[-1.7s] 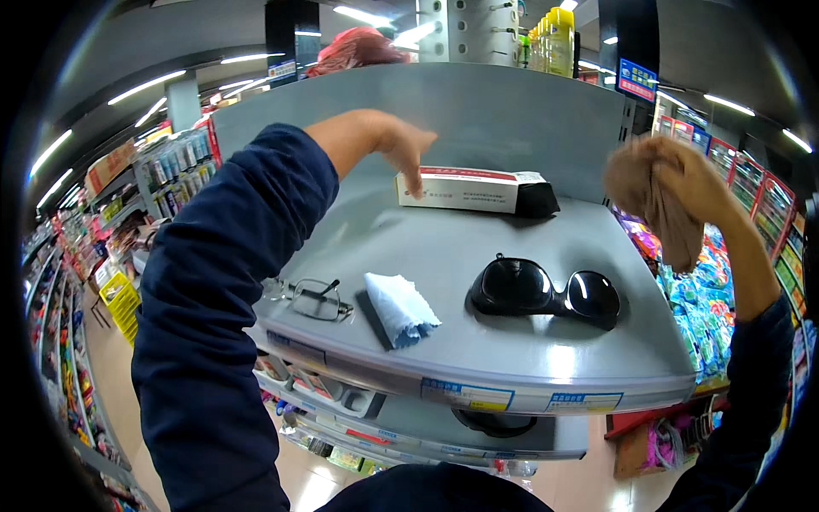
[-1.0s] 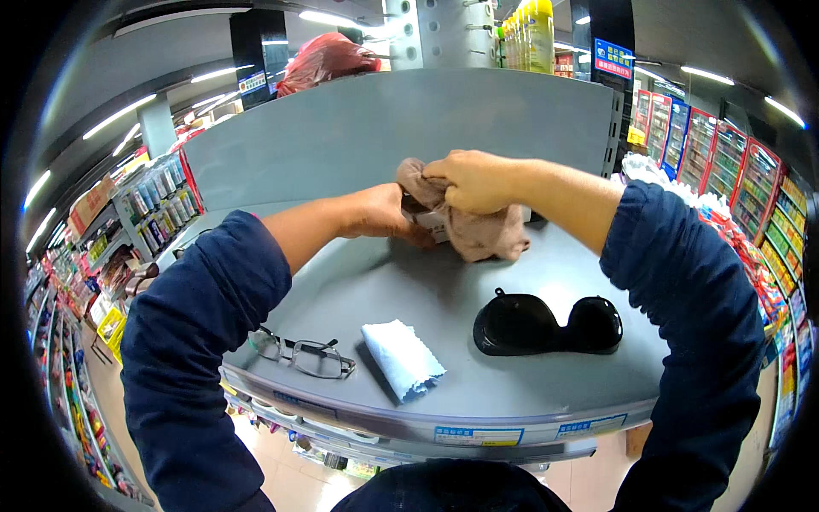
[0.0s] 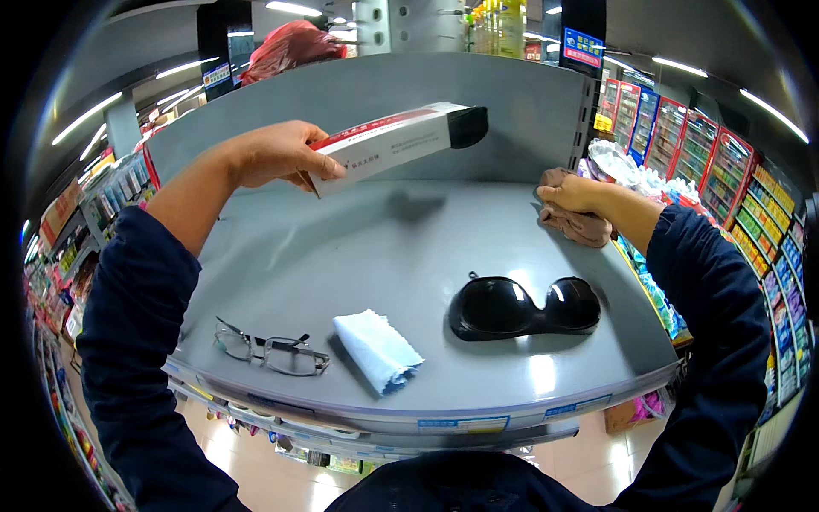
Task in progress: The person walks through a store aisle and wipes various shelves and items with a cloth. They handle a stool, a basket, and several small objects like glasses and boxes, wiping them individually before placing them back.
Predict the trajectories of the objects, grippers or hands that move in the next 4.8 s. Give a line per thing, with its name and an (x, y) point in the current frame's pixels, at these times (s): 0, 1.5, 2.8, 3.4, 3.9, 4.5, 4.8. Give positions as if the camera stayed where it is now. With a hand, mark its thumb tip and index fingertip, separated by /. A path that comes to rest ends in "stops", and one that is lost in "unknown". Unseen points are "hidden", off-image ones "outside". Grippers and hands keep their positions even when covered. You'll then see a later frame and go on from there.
brown wiping cloth: (575, 218) (590, 254) (630, 320) (642, 249) (519, 308) (466, 307) (419, 313)
white and red cardboard box: (394, 145) (452, 186) stops
black wraparound sunglasses: (525, 308) (525, 308) (481, 243) (474, 237) stops
light blue lens cloth: (377, 349) (377, 349) (377, 349) (377, 349) (377, 349) (375, 343) (308, 312)
silver eyeglasses with green sticker: (271, 349) (271, 349) (271, 349) (271, 349) (271, 349) (264, 342) (229, 330)
left hand: (346, 173)/(334, 159) (507, 289)/(500, 206) (461, 277)/(460, 221) (383, 342)/(379, 255) (278, 371)/(307, 275) (257, 353)/(273, 326) (224, 338)/(236, 318)
right hand: (539, 195)/(557, 208) (608, 271)/(579, 237) (655, 324)/(638, 316) (666, 246)/(640, 214) (562, 317)/(498, 286) (470, 314)/(444, 279) (355, 292)/(373, 272)

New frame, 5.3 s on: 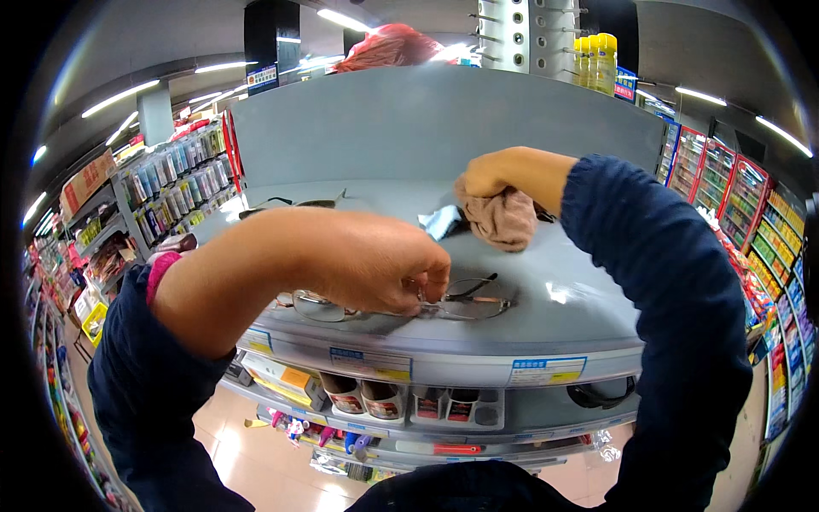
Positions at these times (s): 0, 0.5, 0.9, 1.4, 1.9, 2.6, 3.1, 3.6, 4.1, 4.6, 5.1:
brown wiping cloth: (499, 214) (475, 227) (572, 282) (639, 220) (482, 145) (450, 246) (461, 241) (479, 246) (473, 246) (472, 202) (330, 198)
light blue lens cloth: (440, 223) (477, 262) (607, 326) (641, 317) stops
silver eyeglasses with green sticker: (435, 303) (443, 300) (446, 289) (527, 284) (531, 301) (531, 301) (531, 301) (567, 314) (545, 317) stops
round black sunglasses: (297, 205) (297, 205) (297, 205) (297, 205) (297, 205) (297, 205) (297, 205) (297, 205) (297, 205) (299, 212) (236, 155)
left hand: (411, 311)/(426, 297) (408, 309)/(422, 297) (407, 299)/(419, 288) (494, 289)/(501, 276) (463, 258)/(462, 219) (278, 309)/(297, 275) (318, 313)/(344, 263) (432, 264)/(457, 205) (293, 226)/(309, 181) (270, 226)/(271, 220) (221, 184)/(221, 180)
right hand: (469, 196)/(472, 196) (470, 223)/(425, 211) (603, 276)/(559, 277) (663, 193)/(632, 157) (477, 102)/(454, 81) (461, 243)/(442, 221) (464, 208)/(469, 181) (590, 319)/(580, 303) (430, 248)/(422, 211) (423, 192)/(429, 191) (298, 200)/(289, 206)

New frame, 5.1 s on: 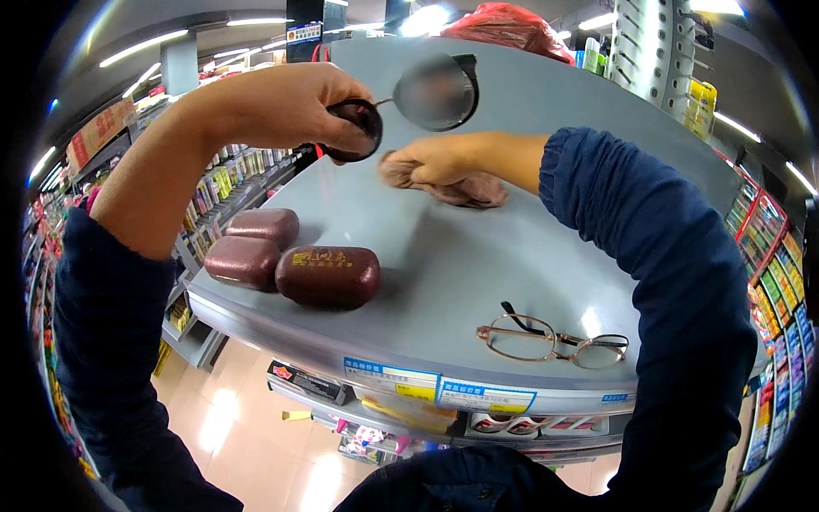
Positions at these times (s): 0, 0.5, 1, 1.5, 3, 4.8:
brown wiping cloth: (450, 184) (527, 263) (637, 294) (640, 293) (560, 339) (668, 211)
round black sunglasses: (399, 109) (507, 162) (534, 226) (546, 239) stops
rose-gold eyeglasses: (554, 340) (554, 340) (554, 340) (554, 340) (494, 238) (520, 330)
left hand: (368, 147)/(357, 141) (463, 188)/(446, 179) (494, 244)/(484, 230) (545, 243)/(543, 185) (434, 254)/(430, 241) (501, 327)/(502, 310)
right hand: (418, 181)/(400, 186) (571, 255)/(528, 267) (673, 294)/(648, 299) (677, 295)/(652, 296) (577, 335)/(519, 341) (695, 194)/(670, 152)

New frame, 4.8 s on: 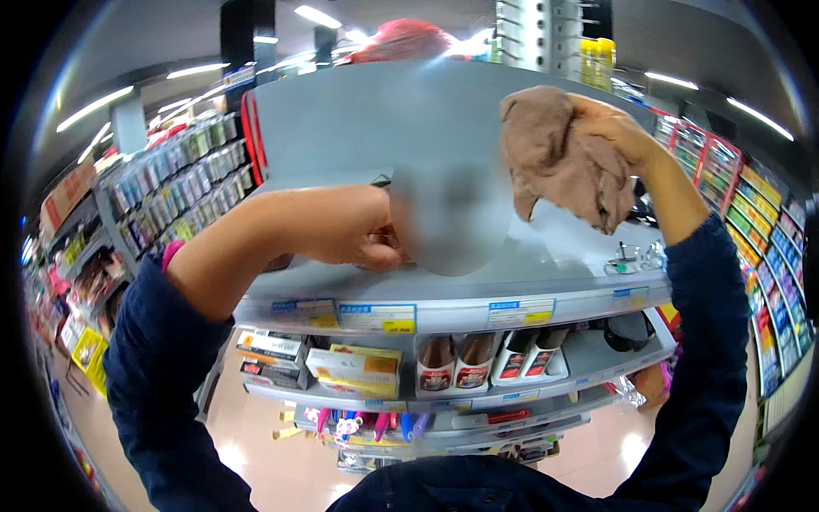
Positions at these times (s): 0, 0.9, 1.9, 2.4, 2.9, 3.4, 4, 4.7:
brown wiping cloth: (563, 156) (327, 125) (257, 214) (125, 321) (188, 412) (216, 412) (262, 443) (359, 461)
maroon glasses case: (276, 261) (276, 261) (245, 234) (162, 356) (214, 452) (227, 438) (267, 469) (214, 333)
left hand: (399, 266)/(403, 257) (245, 292)/(264, 222) (249, 251)/(247, 223) (200, 393)/(148, 301) (225, 465)/(201, 434) (230, 462)/(229, 436) (264, 493)/(257, 459) (231, 392)/(213, 325)
right hand: (575, 130)/(548, 104) (320, 82)/(315, 60) (234, 212)/(254, 148) (141, 357)/(118, 267) (197, 428)/(194, 398) (208, 450)/(246, 410) (258, 478)/(289, 443) (370, 446)/(365, 435)

